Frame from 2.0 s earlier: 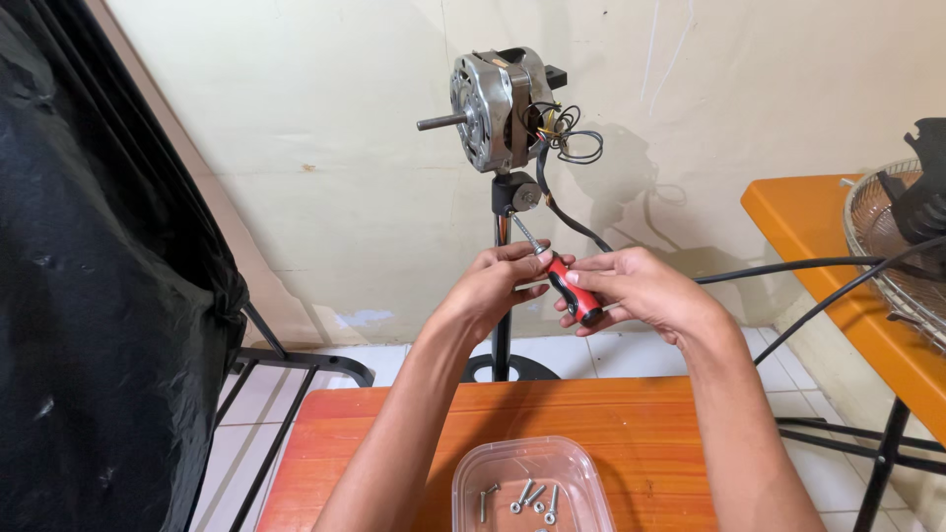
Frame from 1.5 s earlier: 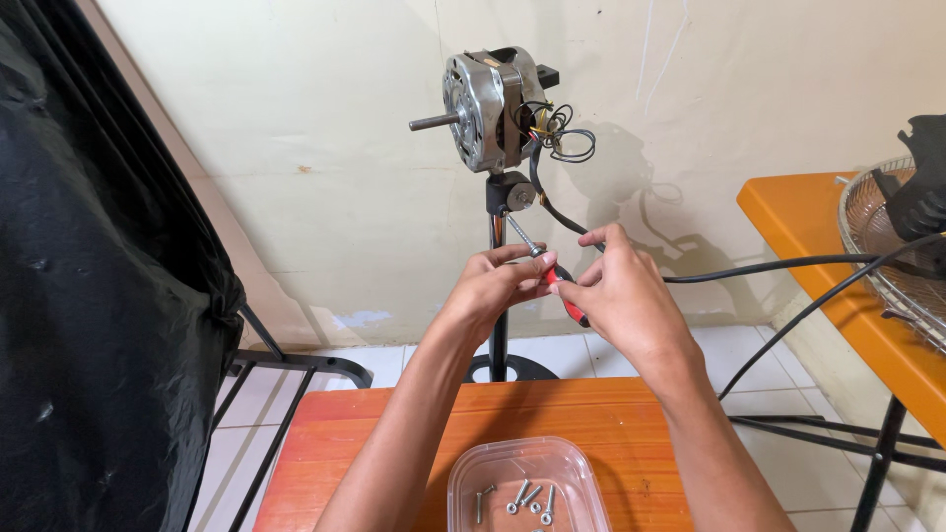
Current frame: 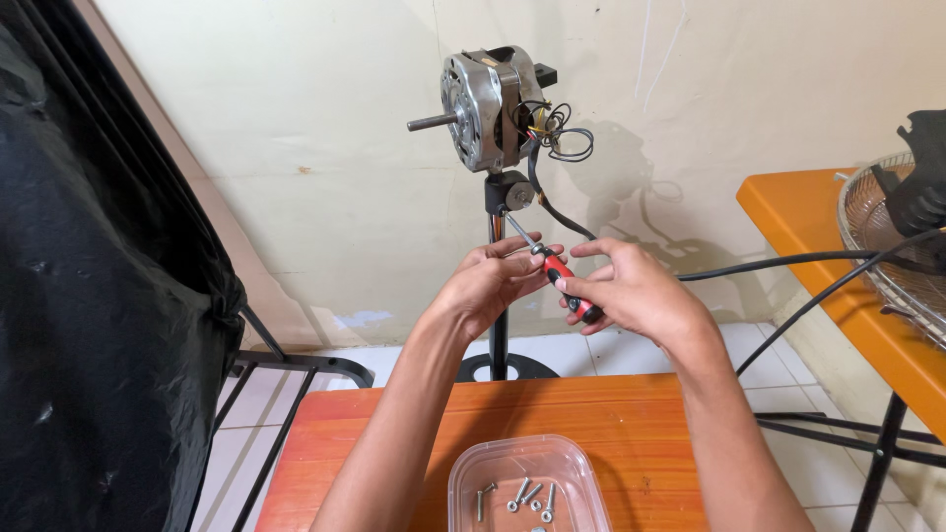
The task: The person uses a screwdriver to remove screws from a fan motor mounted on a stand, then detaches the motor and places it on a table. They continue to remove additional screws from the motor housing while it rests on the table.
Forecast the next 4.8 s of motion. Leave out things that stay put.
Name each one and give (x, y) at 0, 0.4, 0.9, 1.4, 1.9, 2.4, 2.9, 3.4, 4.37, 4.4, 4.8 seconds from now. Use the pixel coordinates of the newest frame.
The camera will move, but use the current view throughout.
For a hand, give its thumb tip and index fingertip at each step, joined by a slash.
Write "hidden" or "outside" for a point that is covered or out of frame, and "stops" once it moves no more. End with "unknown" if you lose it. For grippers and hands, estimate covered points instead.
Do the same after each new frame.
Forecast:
right hand: (559, 279)/(569, 254) (542, 290)/(574, 240) (547, 285)/(572, 262) (554, 281)/(579, 252) (538, 297)/(572, 250) (544, 284)/(573, 252) (559, 266)/(589, 252) (546, 286)/(584, 243) (549, 291)/(594, 229) (547, 293)/(593, 231) (563, 276)/(587, 240)

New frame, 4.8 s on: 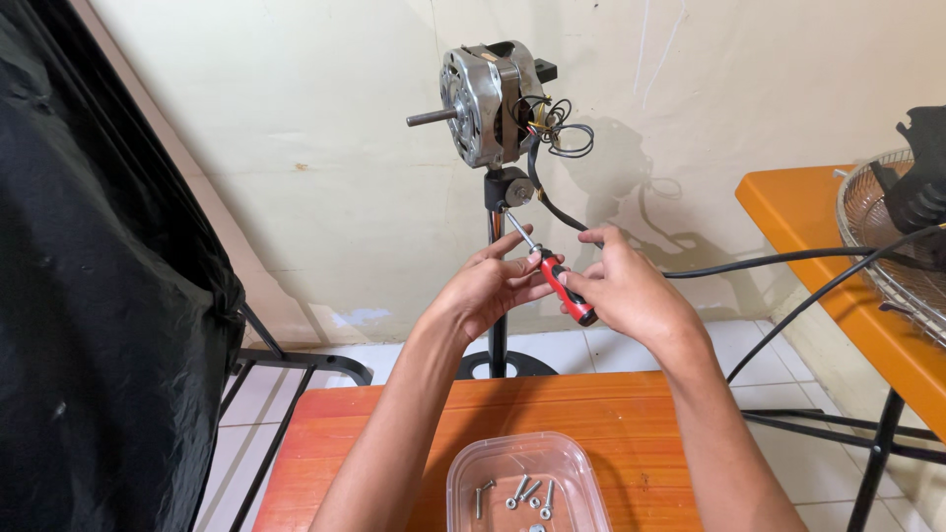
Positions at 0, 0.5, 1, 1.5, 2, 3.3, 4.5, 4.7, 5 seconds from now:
red and black screwdriver: (551, 269) (543, 277) (547, 273) (550, 270) (547, 269) (534, 293) (471, 240) (474, 240) (465, 239)
left hand: (528, 261)/(529, 230) (538, 263)/(532, 240) (535, 255)/(530, 233) (540, 252)/(528, 246) (537, 251)/(541, 246) (540, 274)/(547, 281) (464, 223)/(473, 211) (468, 222)/(477, 210) (466, 215)/(480, 209)
right hand: (564, 275)/(588, 239) (539, 301)/(579, 242) (552, 286)/(571, 251) (530, 289)/(577, 229) (548, 289)/(575, 237) (554, 270)/(560, 268) (499, 216)/(505, 215) (501, 215)/(511, 227) (504, 214)/(508, 224)

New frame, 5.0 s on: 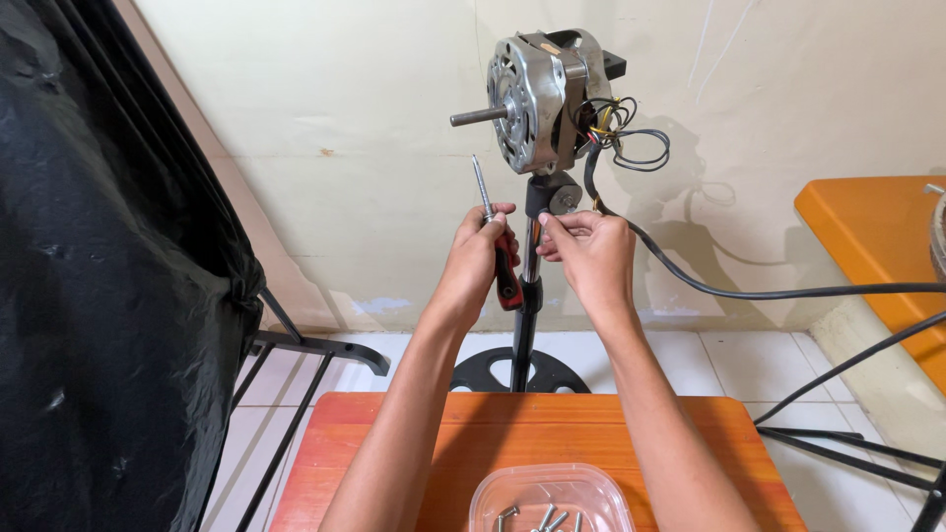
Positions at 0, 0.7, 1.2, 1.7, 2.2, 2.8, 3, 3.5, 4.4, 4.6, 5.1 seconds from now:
red and black screwdriver: (497, 241) (500, 242) (500, 242) (500, 244) (496, 247) (484, 290) (483, 335) (518, 413) (527, 336) (536, 346) (530, 378)
small screw: (544, 217) (545, 220) (543, 219) (545, 220) (544, 216) (526, 305) (536, 384) hidden hidden hidden hidden
left hand: (501, 215)/(515, 209) (505, 219)/(520, 214) (503, 220)/(519, 214) (503, 223)/(519, 217) (501, 224)/(517, 218) (492, 265)/(504, 259) (504, 321)/(516, 313) (539, 387)/(558, 391) (516, 296)/(543, 315) (539, 318)/(561, 323) (545, 348)/(539, 372)
right hand: (542, 216)/(545, 227) (539, 229)/(558, 222) (541, 226)/(545, 212) (540, 226)/(552, 212) (548, 228)/(550, 214) (544, 311)/(530, 284) (549, 400)/(532, 364) (567, 474)/(536, 463) (531, 368)/(517, 320) (536, 377)/(534, 308) (551, 477)/(504, 403)

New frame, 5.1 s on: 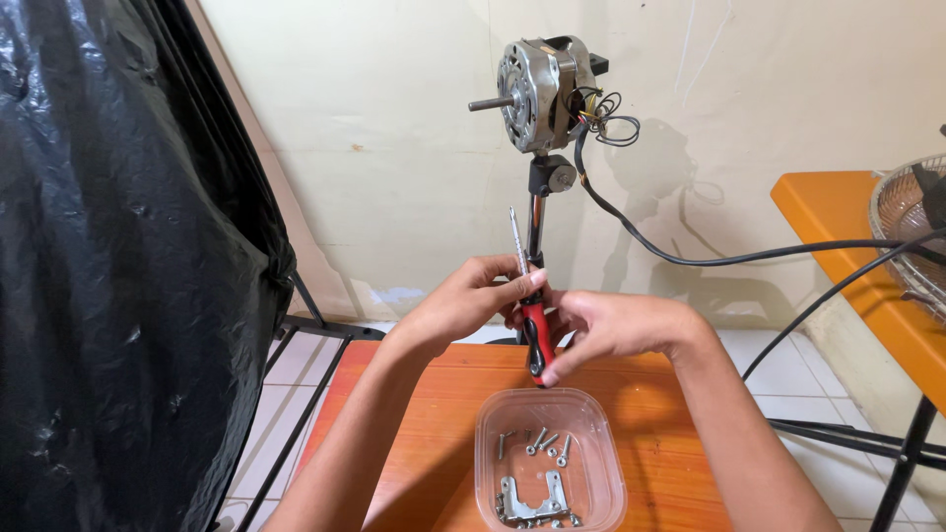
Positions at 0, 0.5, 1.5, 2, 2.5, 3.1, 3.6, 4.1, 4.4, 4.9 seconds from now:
red and black screwdriver: (531, 303) (482, 262) (468, 194) (478, 193) (471, 201) (478, 199) (473, 184) (463, 164) (461, 170) (459, 172)
metal fan motor: (544, 96) (544, 96) (575, 104) (565, 100) (576, 98) (576, 99) (571, 103) (569, 103) (569, 105) (572, 112)
left hand: (542, 275)/(538, 302) (494, 216)/(506, 249) (481, 197)/(479, 174) (483, 197)/(477, 191) (472, 200)/(475, 199) (478, 205)/(479, 199) (449, 172)/(435, 162) (436, 154)/(432, 148) (432, 157)/(434, 167) (432, 160)/(432, 164)
right hand: (546, 380)/(510, 331) (555, 224)/(583, 197) (545, 205)/(554, 175) (535, 194)/(559, 171) (550, 196)/(553, 165) (547, 198)/(555, 165) (542, 198)/(563, 171) (536, 194)/(560, 160) (534, 199)/(559, 161) (575, 188)/(567, 183)

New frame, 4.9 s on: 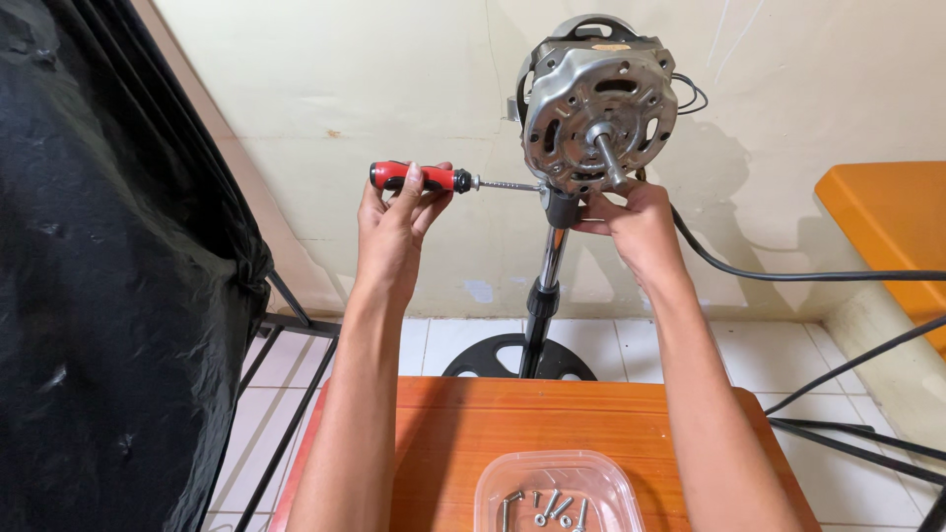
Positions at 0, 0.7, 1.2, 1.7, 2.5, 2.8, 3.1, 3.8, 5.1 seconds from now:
left hand: (413, 166)/(414, 170) (410, 173)/(398, 172) (383, 158)/(401, 184) (376, 163)/(406, 193) (384, 176)/(401, 175) (397, 172)/(404, 182) (386, 166)/(401, 187) (386, 163)/(408, 189) (398, 177)/(408, 179)
right hand: (591, 196)/(581, 188) (589, 189)/(579, 183) (586, 192)/(579, 184) (595, 189)/(591, 169) (595, 188)/(596, 162) (594, 185)/(579, 184) (593, 186)/(582, 181) (594, 185)/(595, 164) (596, 185)/(593, 167)

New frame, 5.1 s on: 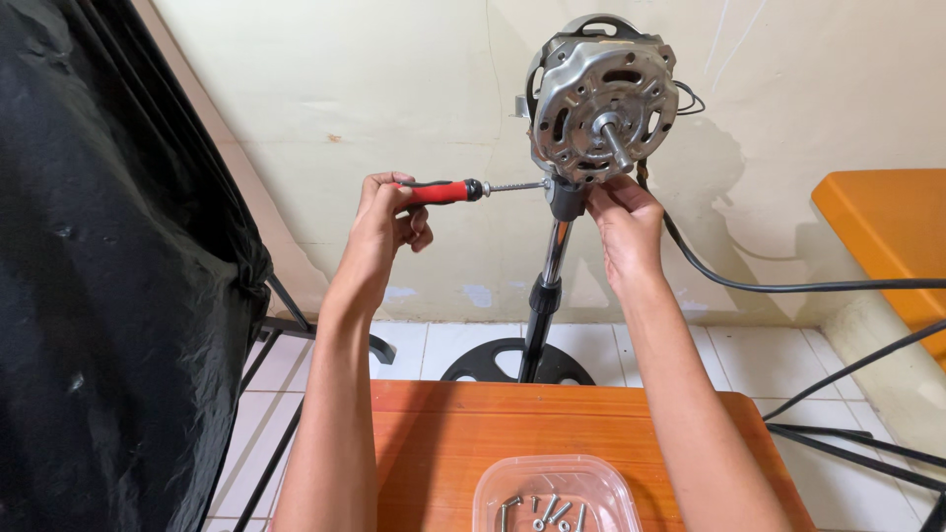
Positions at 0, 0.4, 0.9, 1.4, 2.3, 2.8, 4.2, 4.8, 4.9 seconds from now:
red and black screwdriver: (463, 191) (465, 191) (463, 193) (464, 192) (461, 191) (463, 188) (467, 213) (526, 342) (527, 348)
small metal nut: hidden hidden hidden hidden hidden hidden (598, 219) (571, 468) hidden
left hand: (401, 181)/(410, 183) (391, 178)/(410, 198) (394, 164)/(415, 193) (395, 165)/(418, 196) (395, 181)/(412, 184) (402, 177)/(419, 178) (445, 245)/(445, 238) (519, 379)/(533, 359) (520, 380)/(534, 366)
right hand: (593, 191)/(591, 173) (594, 187)/(585, 175) (594, 187)/(589, 175) (591, 188)/(590, 169) (593, 184)/(593, 169) (592, 185)/(591, 174) (606, 230)/(607, 210) (582, 469)/(558, 429) (584, 489)/(555, 439)

